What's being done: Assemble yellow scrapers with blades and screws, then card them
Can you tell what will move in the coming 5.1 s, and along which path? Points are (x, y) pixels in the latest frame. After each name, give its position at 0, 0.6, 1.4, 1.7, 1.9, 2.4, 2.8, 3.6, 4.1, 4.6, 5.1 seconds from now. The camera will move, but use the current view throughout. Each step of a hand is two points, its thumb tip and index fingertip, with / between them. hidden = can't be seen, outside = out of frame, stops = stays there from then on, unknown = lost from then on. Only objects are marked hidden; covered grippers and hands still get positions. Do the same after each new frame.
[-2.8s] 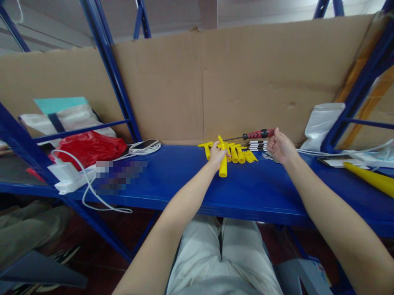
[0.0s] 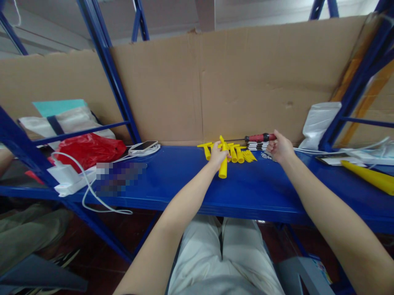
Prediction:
red and black screwdriver: hidden (255, 135) (256, 134) (257, 137) (257, 137) (257, 137) (259, 136) (238, 155) (237, 162) stops
left hand: (229, 153)/(223, 140) (228, 153)/(222, 141) (228, 154)/(223, 141) (228, 154)/(224, 141) (228, 154)/(224, 141) (228, 154)/(223, 141) (229, 155)/(225, 141) (228, 154)/(223, 140) (227, 154)/(226, 141) (227, 160)/(231, 148) (225, 159)/(226, 148)

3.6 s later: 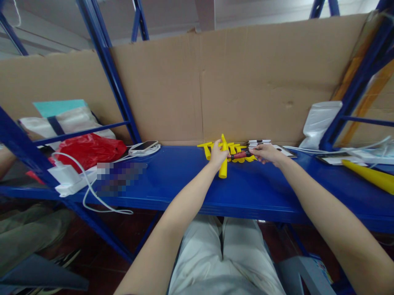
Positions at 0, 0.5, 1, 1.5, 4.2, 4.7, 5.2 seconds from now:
red and black screwdriver: (238, 155) (237, 162) stops
black and white packaging card: (284, 151) (284, 151) (284, 151) (284, 151) hidden (283, 142) (290, 130)
left hand: (228, 154)/(223, 139) (227, 154)/(226, 141) (228, 160)/(231, 148) (225, 158)/(226, 147) (225, 155)/(228, 149) (225, 155)/(227, 149) (222, 155)/(223, 148)
right hand: (245, 151)/(253, 151) (245, 167)/(250, 162) (246, 166)/(249, 165) (247, 165)/(249, 166) unknown

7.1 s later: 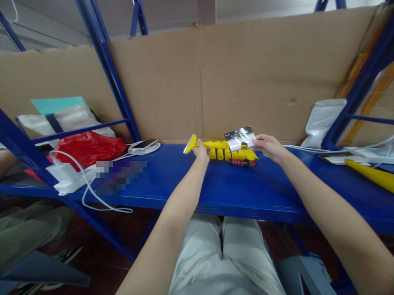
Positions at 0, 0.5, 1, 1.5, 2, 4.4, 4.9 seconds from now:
yellow scraper: (212, 144) (225, 149) (243, 161) (247, 165) (248, 167) hidden hidden
black and white packaging card: (241, 138) (232, 144) (234, 140) (232, 146) (230, 152) hidden hidden
left hand: (198, 139)/(201, 140) (215, 136)/(216, 142) (225, 140)/(230, 141) (226, 143)/(222, 139) (226, 148)/(223, 144) (221, 146)/(222, 144) (221, 145)/(222, 144)
right hand: (249, 142)/(254, 140) (240, 147)/(244, 146) (242, 142)/(246, 143) (240, 146)/(244, 146) (239, 150)/(239, 147) unknown

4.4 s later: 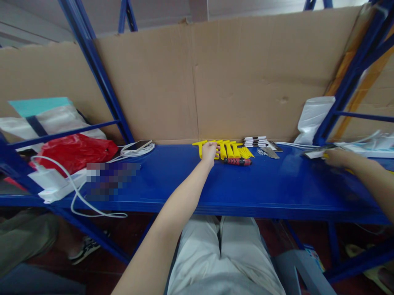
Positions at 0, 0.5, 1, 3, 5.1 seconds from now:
yellow scraper: hidden hidden (346, 163) (354, 168) (354, 168)
yellow scraper: (201, 149) (201, 149) (201, 149) (238, 140) (216, 161)
left hand: (215, 146)/(217, 143) (215, 145)/(217, 143) (215, 145)/(217, 143) (230, 150)/(237, 140) (229, 153)/(227, 151)

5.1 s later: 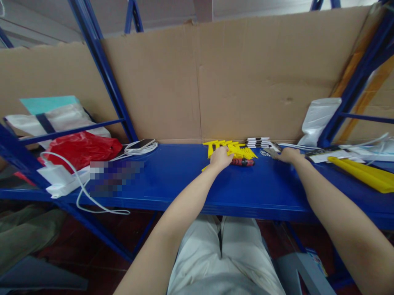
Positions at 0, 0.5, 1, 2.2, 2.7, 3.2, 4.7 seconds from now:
steel scraper blade: (274, 154) (273, 152) (271, 151) (242, 151) (242, 149) (241, 148) (245, 153)
left hand: (232, 154)/(229, 151) (232, 154)/(229, 151) (233, 155)/(229, 152) (233, 153)/(236, 145) (233, 153)/(237, 146) (234, 154)/(240, 148) (235, 155)/(239, 149)
right hand: (268, 155)/(278, 154) (267, 152)/(279, 152) (266, 148)/(271, 153) (243, 151)/(245, 154) (245, 148)/(246, 153) (242, 149)/(245, 154) (255, 155)/(256, 157)

